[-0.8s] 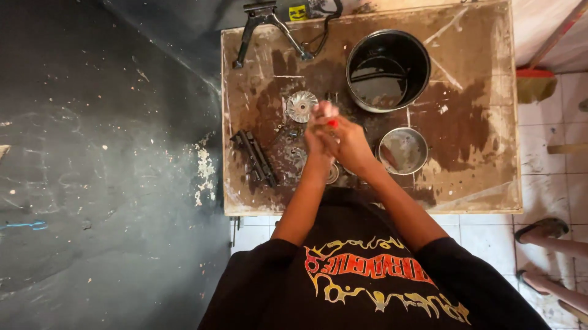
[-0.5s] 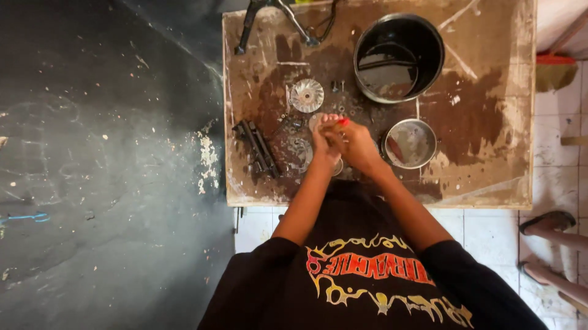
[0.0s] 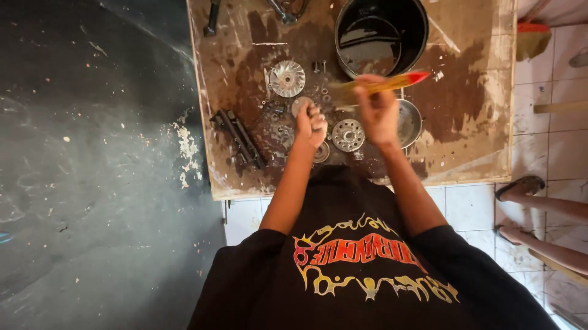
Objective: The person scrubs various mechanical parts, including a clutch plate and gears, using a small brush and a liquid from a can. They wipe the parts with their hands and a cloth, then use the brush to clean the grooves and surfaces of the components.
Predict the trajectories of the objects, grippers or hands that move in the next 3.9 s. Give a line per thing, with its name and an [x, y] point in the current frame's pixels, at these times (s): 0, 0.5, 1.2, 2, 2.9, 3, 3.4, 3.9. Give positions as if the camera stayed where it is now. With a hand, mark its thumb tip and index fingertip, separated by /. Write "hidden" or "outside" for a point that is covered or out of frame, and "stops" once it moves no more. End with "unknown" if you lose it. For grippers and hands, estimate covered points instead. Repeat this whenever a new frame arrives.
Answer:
yellow paintbrush with red tip: [379, 85] [406, 113] [429, 114] [403, 113] [307, 129] [302, 130] [322, 112] [333, 104]
left hand: [308, 101]/[309, 108] [305, 114]/[312, 112] [309, 98]/[319, 93] [301, 95]/[318, 73] [297, 98]/[314, 95] [296, 100]/[304, 99] [292, 101]/[306, 102] [287, 97]/[303, 94]
right hand: [358, 89]/[359, 80] [400, 113]/[408, 106] [431, 108]/[434, 106] [378, 114]/[381, 109] [302, 121]/[296, 112] [301, 133]/[297, 124] [311, 119]/[306, 112] [313, 110]/[309, 101]

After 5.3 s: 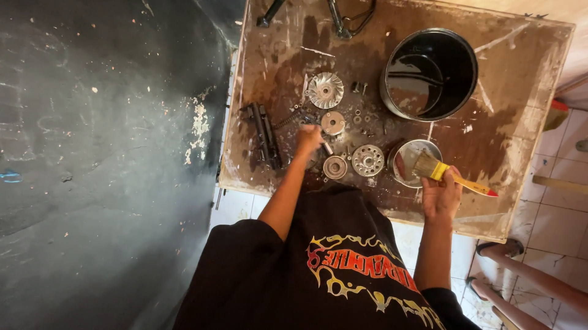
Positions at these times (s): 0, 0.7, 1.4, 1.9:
left hand: [320, 127]/[320, 131] [318, 115]/[306, 99] [303, 110]/[303, 104] [281, 117]/[288, 123]

